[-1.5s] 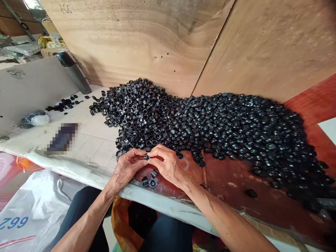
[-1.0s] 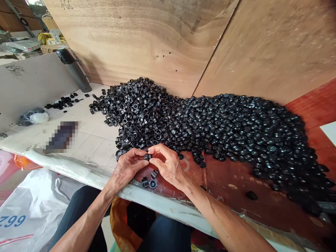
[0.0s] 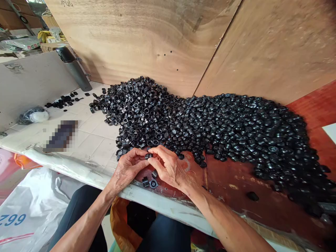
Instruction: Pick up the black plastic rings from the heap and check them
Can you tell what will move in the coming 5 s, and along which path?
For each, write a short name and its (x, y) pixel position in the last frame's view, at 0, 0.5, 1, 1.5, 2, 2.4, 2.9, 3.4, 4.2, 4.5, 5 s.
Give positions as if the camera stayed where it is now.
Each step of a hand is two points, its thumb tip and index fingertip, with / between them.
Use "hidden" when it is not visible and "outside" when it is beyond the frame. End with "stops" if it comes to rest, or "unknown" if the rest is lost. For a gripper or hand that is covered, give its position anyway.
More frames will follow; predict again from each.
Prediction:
right hand: (152, 157)/(148, 155) (149, 158)/(155, 167) (150, 158)/(159, 167) (152, 158)/(148, 154) (153, 155)/(152, 158) (152, 159)/(150, 156) (152, 157)/(151, 159) (153, 156)/(153, 160) (152, 159)/(152, 159) stops

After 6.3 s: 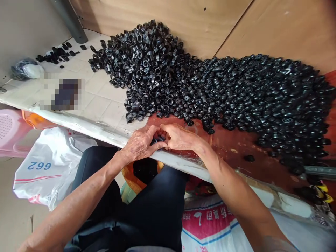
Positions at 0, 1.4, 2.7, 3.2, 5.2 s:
left hand: (165, 145)/(161, 135) (156, 129)/(146, 108) (145, 138)/(145, 135) (149, 138)/(151, 131) (149, 138)/(150, 138)
right hand: (163, 143)/(161, 140) (167, 127)/(175, 113) (166, 139)/(166, 136) (160, 138)/(159, 132) (153, 130)/(151, 124)

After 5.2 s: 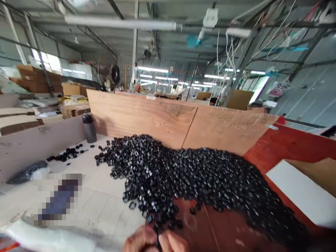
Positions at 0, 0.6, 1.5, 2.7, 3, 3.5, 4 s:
black plastic ring: hidden (158, 233) (159, 239) outside hidden hidden hidden
left hand: (159, 242)/(158, 240) (158, 241)/(156, 235) (160, 247)/(159, 241) outside (162, 240)/(164, 237) (160, 232)/(161, 225) (162, 234)/(160, 227)
right hand: (160, 226)/(157, 218) (164, 242)/(162, 240) (164, 247)/(162, 242) outside (173, 242)/(168, 231) (171, 230)/(171, 229) (166, 235)/(166, 227)

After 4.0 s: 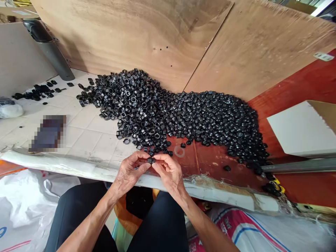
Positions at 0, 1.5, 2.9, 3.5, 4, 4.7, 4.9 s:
black plastic ring: (150, 160) (144, 161) (144, 159) (144, 160) (149, 160) (166, 164) (166, 164)
left hand: (150, 164)/(149, 159) (149, 164)/(149, 160) (148, 164)/(149, 160) (147, 165)/(149, 160) (148, 164)/(149, 159) (151, 156)/(156, 153) (152, 157)/(156, 155)
right hand: (154, 164)/(154, 158) (153, 165)/(151, 161) (155, 162)/(153, 170) (152, 162)/(151, 164) (152, 165)/(152, 162) (172, 157)/(168, 152) (166, 162)/(162, 160)

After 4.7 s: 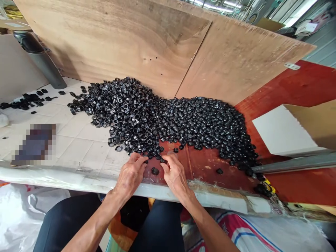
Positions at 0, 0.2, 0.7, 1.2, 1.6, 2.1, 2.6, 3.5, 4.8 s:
black plastic ring: (145, 161) (146, 162) (147, 165) (147, 163) (146, 162) (146, 164) (144, 164) (146, 164) (147, 169)
left hand: (144, 163)/(149, 160) (145, 164)/(149, 161) (148, 168)/(148, 164) (145, 161)/(144, 160) (145, 164)/(144, 160) (146, 167)/(145, 162) (146, 167)/(144, 163) (146, 167)/(145, 163) (144, 171)/(148, 166)
right hand: (165, 163)/(161, 158) (159, 169)/(155, 166) (156, 170)/(155, 167) (150, 167)/(149, 162) (149, 167)/(148, 161) (147, 165)/(146, 164) (147, 167)/(145, 166) (149, 168)/(147, 164) (149, 168)/(149, 169)

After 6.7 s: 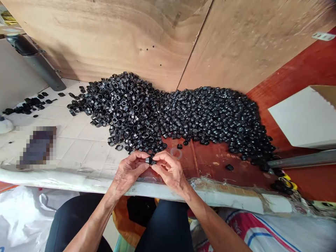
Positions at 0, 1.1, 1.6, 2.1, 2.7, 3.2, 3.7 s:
black plastic ring: (149, 160) (151, 162) (150, 162) (149, 161) (150, 164) (143, 175) (142, 178)
left hand: (150, 164)/(148, 159) (151, 165)/(150, 160) (151, 164)/(151, 160) (149, 163)/(149, 158) (151, 168)/(150, 164) (145, 179)/(145, 174) (141, 182)/(143, 175)
right hand: (154, 165)/(153, 162) (153, 162)/(151, 159) (154, 162)/(157, 171) (154, 163)/(159, 172) (154, 166)/(152, 166) (148, 176)/(146, 176) (146, 176)/(144, 178)

